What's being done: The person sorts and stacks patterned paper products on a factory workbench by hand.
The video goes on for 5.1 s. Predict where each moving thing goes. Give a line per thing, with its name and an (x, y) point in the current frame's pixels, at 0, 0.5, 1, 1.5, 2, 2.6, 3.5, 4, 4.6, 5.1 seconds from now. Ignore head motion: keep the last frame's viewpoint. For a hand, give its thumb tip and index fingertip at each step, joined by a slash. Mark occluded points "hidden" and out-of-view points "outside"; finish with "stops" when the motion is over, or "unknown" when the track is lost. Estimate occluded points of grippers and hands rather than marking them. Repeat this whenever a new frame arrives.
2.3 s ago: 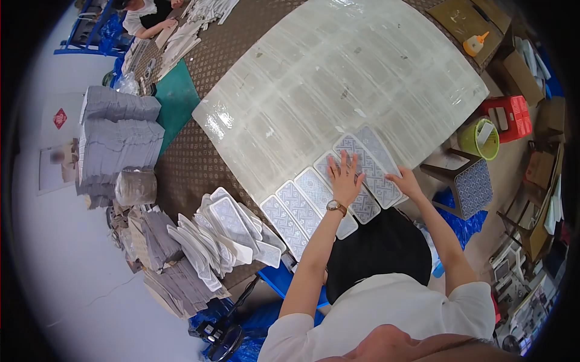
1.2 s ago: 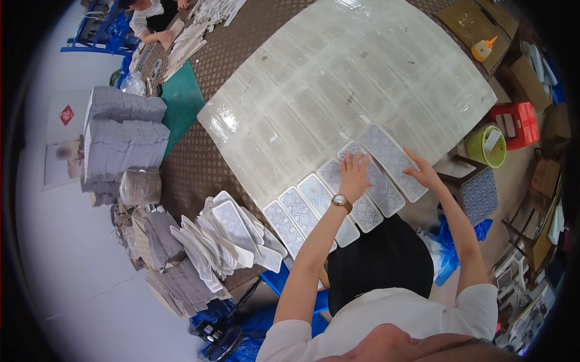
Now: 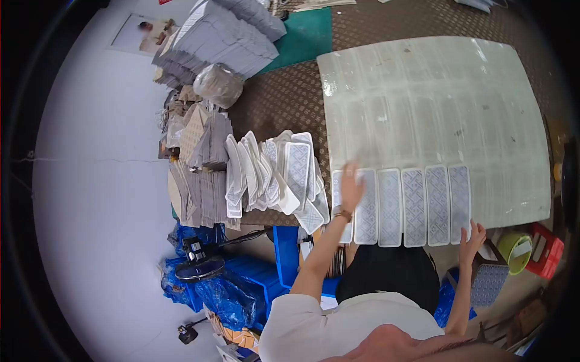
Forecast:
stack of patterned paper panels: (295, 172) (299, 161) (300, 162) (314, 152) (427, 184) (466, 201) (468, 218) (471, 204) (478, 205) (470, 213)
blue patterned paper panel: hidden hidden hidden hidden hidden hidden hidden (475, 207) (485, 207) (501, 199)
left hand: (364, 179)/(358, 162) (308, 169)/(282, 161) (305, 165)/(283, 151) (319, 171)/(307, 150) (430, 161)/(422, 146) (467, 199)/(462, 186) (464, 218)/(472, 202) (476, 202)/(476, 186) (487, 203)/(483, 191) (476, 209)/(471, 194)
right hand: (465, 229)/(473, 219) (430, 217)/(433, 205) (430, 229)/(432, 220) (443, 218)/(442, 212) (438, 205)/(447, 187) (480, 214)/(480, 204) (485, 213)/(492, 196) (486, 219)/(493, 207) (487, 217)/(493, 211) (506, 206)/(509, 195)

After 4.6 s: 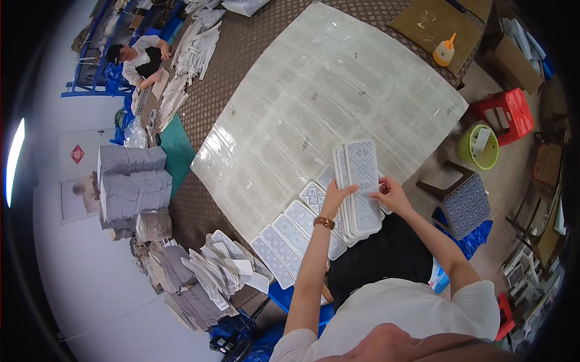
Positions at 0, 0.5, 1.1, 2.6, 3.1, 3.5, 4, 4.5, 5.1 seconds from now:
stack of patterned paper panels: (356, 192) (351, 205) (369, 201) (359, 182) (383, 186) (383, 186) (380, 191) stops
blue patterned paper panel: (364, 186) (384, 159) (382, 161) hidden (383, 165) stops
blue patterned paper panel: hidden hidden hidden (374, 163) (403, 138) stops
left hand: (357, 188)/(351, 176) (351, 201)/(342, 189) (368, 208)/(362, 190) (354, 177)/(347, 170) (380, 192)/(373, 181) (383, 194)/(374, 184) (380, 195)/(370, 185) stops
right hand: (375, 191)/(379, 180) (396, 158)/(394, 144) (395, 159)/(391, 144) (384, 156)/(383, 152) (408, 132)/(402, 117) (409, 132)/(404, 117) (410, 133)/(405, 119) (409, 134)/(401, 119) (406, 135)/(394, 122)

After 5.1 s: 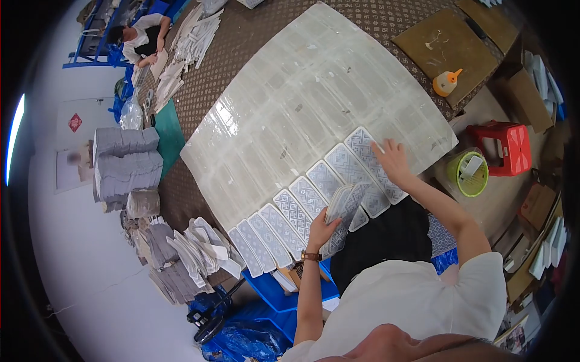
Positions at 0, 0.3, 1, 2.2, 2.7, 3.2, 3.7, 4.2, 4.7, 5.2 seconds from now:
stack of patterned paper panels: (341, 214) (339, 205) (343, 189) (339, 196) (350, 186) (373, 178) (351, 188) (350, 188) (352, 187) (377, 165)
blue patterned paper panel: hidden hidden (340, 188) (334, 195) (345, 185) (373, 171) (413, 137) stops
blue patterned paper panel: hidden hidden hidden hidden hidden hidden (347, 186) (347, 187) (348, 186) (375, 164)
left hand: (339, 219)/(333, 207) (336, 207)/(329, 197) (340, 183)/(333, 176) (336, 192)/(327, 184) (344, 181)/(340, 174) (367, 168)/(363, 160) (346, 180)/(342, 173) (344, 181)/(341, 176) (346, 179)/(342, 174) (374, 162)/(370, 155)
right hand: (382, 163)/(372, 148) (379, 169)/(368, 154) (407, 152)/(406, 141) (414, 156)/(407, 138) (390, 146)/(384, 130) (390, 169)/(391, 163) (425, 127)/(426, 124) (425, 126)/(427, 121) (409, 126)/(404, 111) (415, 155)/(414, 144)

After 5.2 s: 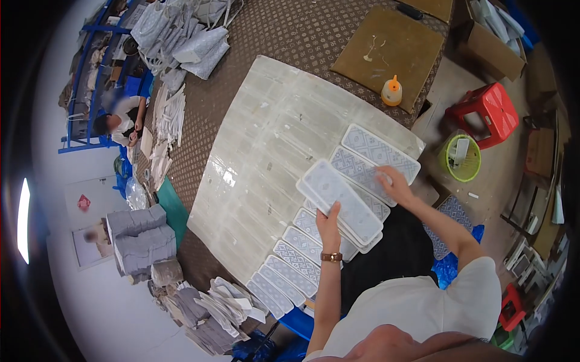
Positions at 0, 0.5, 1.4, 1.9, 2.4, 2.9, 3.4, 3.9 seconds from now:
stack of patterned paper panels: (341, 205) (360, 194) (326, 233) (327, 235) (320, 245) (293, 273) (245, 280) (223, 269)
blue patterned paper panel: (343, 201) (360, 188) (392, 134) stops
blue patterned paper panel: hidden hidden hidden hidden hidden hidden (244, 278) (222, 267)
left hand: (336, 203)/(332, 197) (349, 190)/(348, 183) (315, 231)/(313, 226) (314, 234)/(313, 229) (311, 247)/(307, 242) (286, 280)/(280, 273) (255, 302)/(252, 294) (241, 298)/(236, 295)
right hand: (378, 180)/(374, 169) (371, 180)/(375, 174) (399, 125)/(398, 117) (399, 130)/(396, 119) (371, 136)/(366, 124) (304, 271)/(301, 264) (249, 283)/(247, 277) (225, 271)/(225, 266)

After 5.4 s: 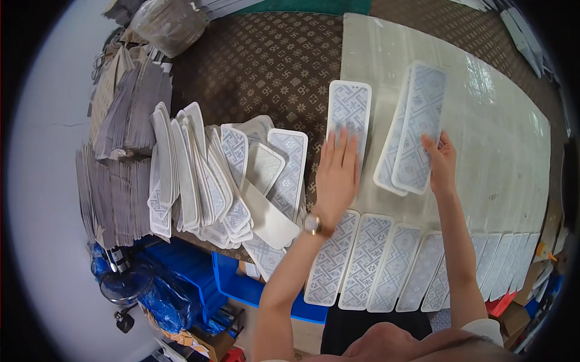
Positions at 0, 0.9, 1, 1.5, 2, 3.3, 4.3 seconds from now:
stack of patterned paper panels: (414, 129) (391, 144) (392, 145) hidden hidden hidden hidden
blue patterned paper panel: (395, 140) (375, 150) (375, 150) (381, 151) stops
blue patterned paper panel: (420, 128) (393, 142) (394, 143) (410, 143) (415, 157) stops
left hand: (355, 159)/(352, 135) (374, 147)/(371, 121) (375, 149)/(373, 122) (378, 147)/(379, 122) (396, 153)/(394, 129) (408, 160)/(414, 139) (243, 199)/(219, 174)
right hand: (425, 138)/(424, 131) (399, 154)/(400, 143) (399, 154)/(399, 143) (413, 153)/(415, 145) (420, 170)/(425, 160) (419, 171)/(430, 159) (389, 206)/(399, 178)

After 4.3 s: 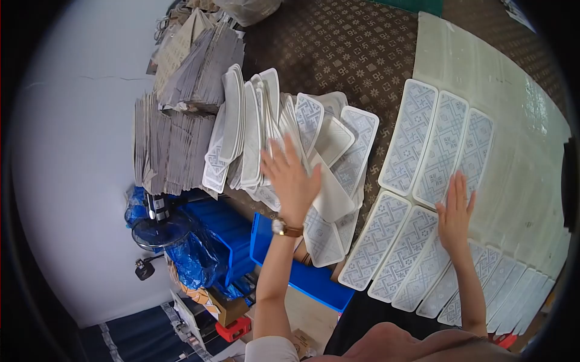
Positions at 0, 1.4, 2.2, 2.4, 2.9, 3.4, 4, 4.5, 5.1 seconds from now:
bundle of patterned paper panels: (292, 145) (357, 199) (472, 286) (458, 316) (483, 280) (488, 271) (484, 268) (479, 219) (483, 266)
blue patterned paper panel: hidden hidden (541, 279) (549, 239) (506, 182) (512, 182) (515, 181) (532, 178) (532, 178)
pale patterned paper panel: hidden hidden hidden hidden hidden hidden hidden (506, 213) (526, 202)
blue patterned paper panel: hidden (391, 170) (379, 185) stops
left hand: (310, 166)/(293, 137) (359, 235)/(350, 208) (465, 296)/(468, 275) (451, 315)/(458, 297) (462, 292)/(467, 270) (465, 282)/(467, 259) (463, 278)/(467, 256) (482, 245)/(476, 227) (469, 279)/(474, 258)
right hand: (440, 202)/(453, 178) (367, 251)/(376, 224) (531, 278)/(536, 272) (544, 238)/(556, 221) (512, 169)/(521, 148) (511, 168)/(520, 148) (513, 166)/(519, 148) (517, 214)/(507, 212) (540, 190)/(538, 186)

